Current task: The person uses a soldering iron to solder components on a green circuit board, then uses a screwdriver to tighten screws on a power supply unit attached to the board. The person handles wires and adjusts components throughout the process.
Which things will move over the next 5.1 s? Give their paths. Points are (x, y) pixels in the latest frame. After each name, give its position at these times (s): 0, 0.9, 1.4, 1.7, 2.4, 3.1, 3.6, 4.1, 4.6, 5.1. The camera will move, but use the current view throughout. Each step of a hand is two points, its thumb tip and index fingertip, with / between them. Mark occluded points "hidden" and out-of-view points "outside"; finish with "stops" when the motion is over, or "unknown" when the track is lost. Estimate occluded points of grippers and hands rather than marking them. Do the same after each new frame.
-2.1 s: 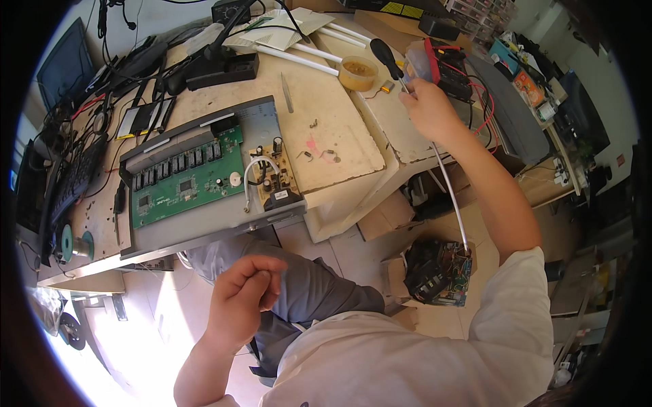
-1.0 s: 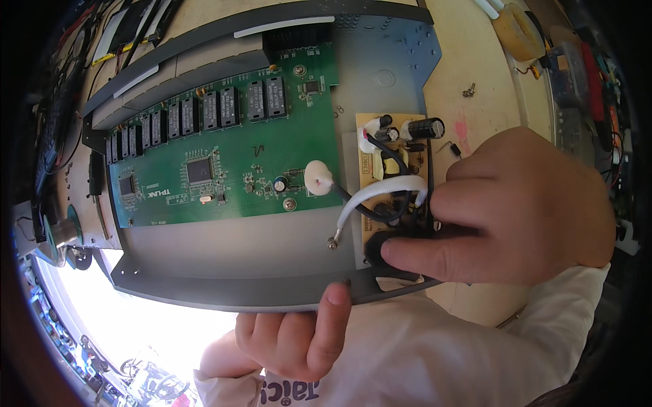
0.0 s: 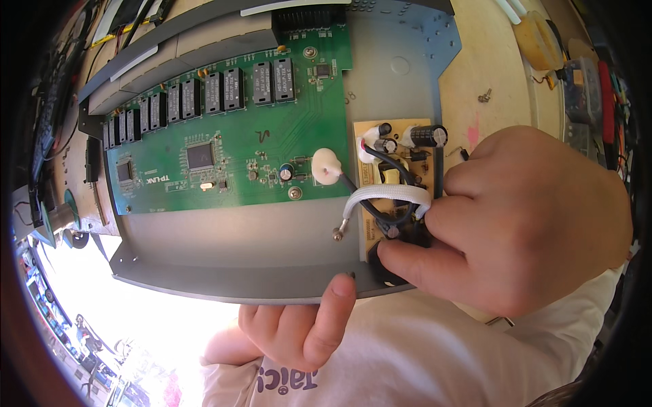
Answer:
long screwdriver: (563, 112) (563, 112) (563, 112) (563, 112) (563, 112) (550, 136) (554, 166) (555, 213) (543, 286) (548, 262)
open metal network switch chassis with circuit boards: (267, 163) (265, 148) (253, 132) (248, 111) stops
left hand: (343, 281)/(328, 268) (335, 253)/(329, 234) (348, 255)/(356, 231) (345, 286)/(350, 237) (318, 295)/(340, 264) (359, 331)/(372, 298) (346, 309)/(354, 268) (258, 335)/(279, 308) (277, 375)/(292, 352) (305, 363)/(308, 349)
right hand: (454, 253)/(414, 250) (447, 251)/(398, 225) (430, 218)/(391, 210) (429, 198)/(406, 185) (458, 193)/(438, 169) (548, 113)/(553, 105) unknown

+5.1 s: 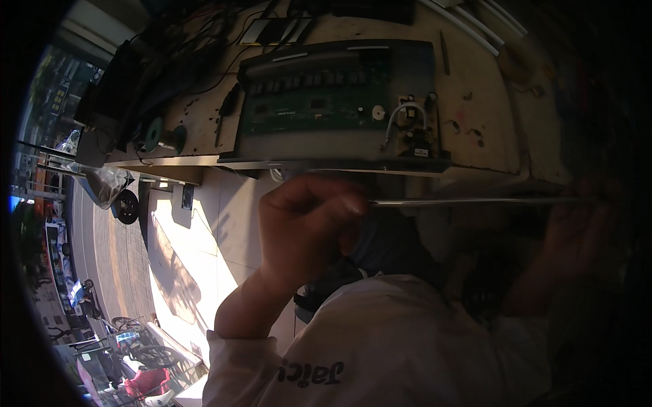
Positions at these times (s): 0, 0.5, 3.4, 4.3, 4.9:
long screwdriver: (545, 200) (551, 176) hidden (564, 55) (534, 84)
left hand: (350, 194)/(353, 196) (396, 206)/(377, 77) (402, 172)/(427, 101) (407, 174)/(427, 103) (418, 178)/(433, 108)

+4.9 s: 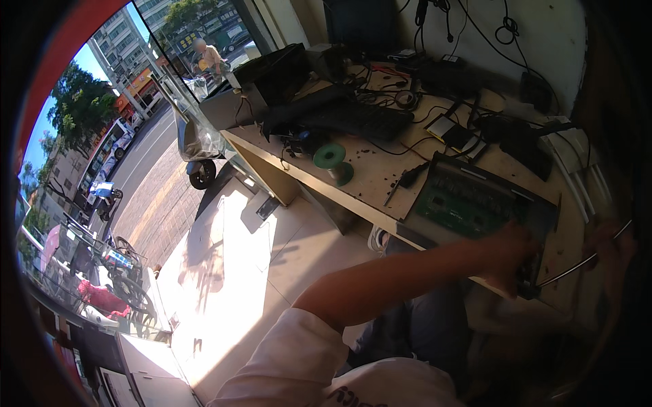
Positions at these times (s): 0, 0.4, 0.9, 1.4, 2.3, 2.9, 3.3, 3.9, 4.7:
long screwdriver: (599, 252) (616, 253) hidden hidden (607, 303) (602, 303) (602, 301) (607, 296) (591, 311)
left hand: (505, 297)/(535, 251) (505, 294)/(533, 249) (546, 251)/(554, 235) (549, 247)/(547, 239) (550, 219)/(555, 209) (538, 213)/(540, 206) (532, 215)/(531, 209) (519, 241)/(518, 233) (500, 249)/(499, 245)

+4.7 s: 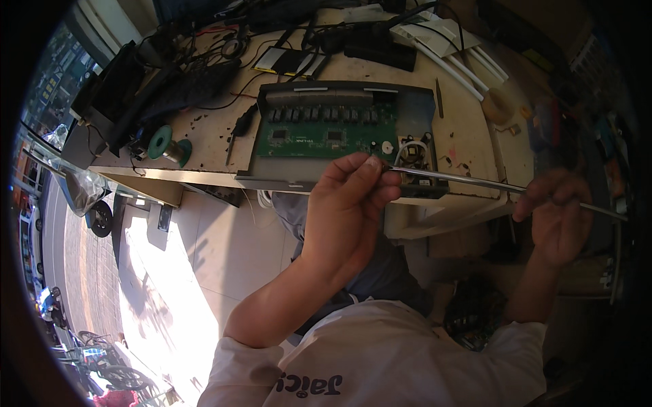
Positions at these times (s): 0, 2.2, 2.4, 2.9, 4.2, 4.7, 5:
long screwdriver: (535, 192) hidden hidden (521, 169) (510, 151) (505, 141) (505, 143)
left hand: (366, 159)/(366, 155) (397, 212)/(423, 116) (397, 213)/(423, 117) (394, 210)/(418, 124) (394, 210)/(414, 131) (393, 210)/(413, 131) unknown

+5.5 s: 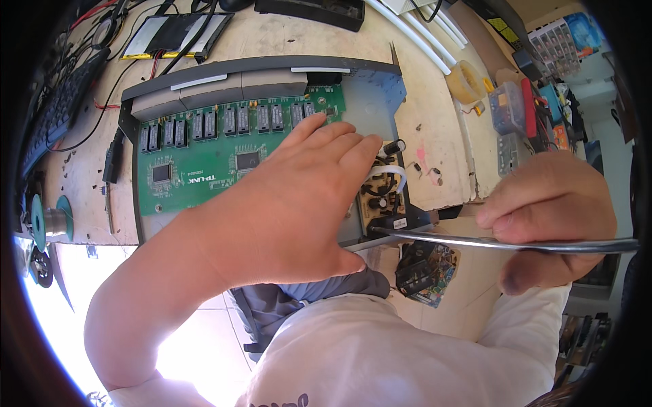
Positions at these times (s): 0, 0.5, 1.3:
long screwdriver: (545, 246) (539, 240) (547, 214)
right hand: (499, 283)/(499, 240) (499, 284)/(492, 235) (474, 261)/(461, 229)

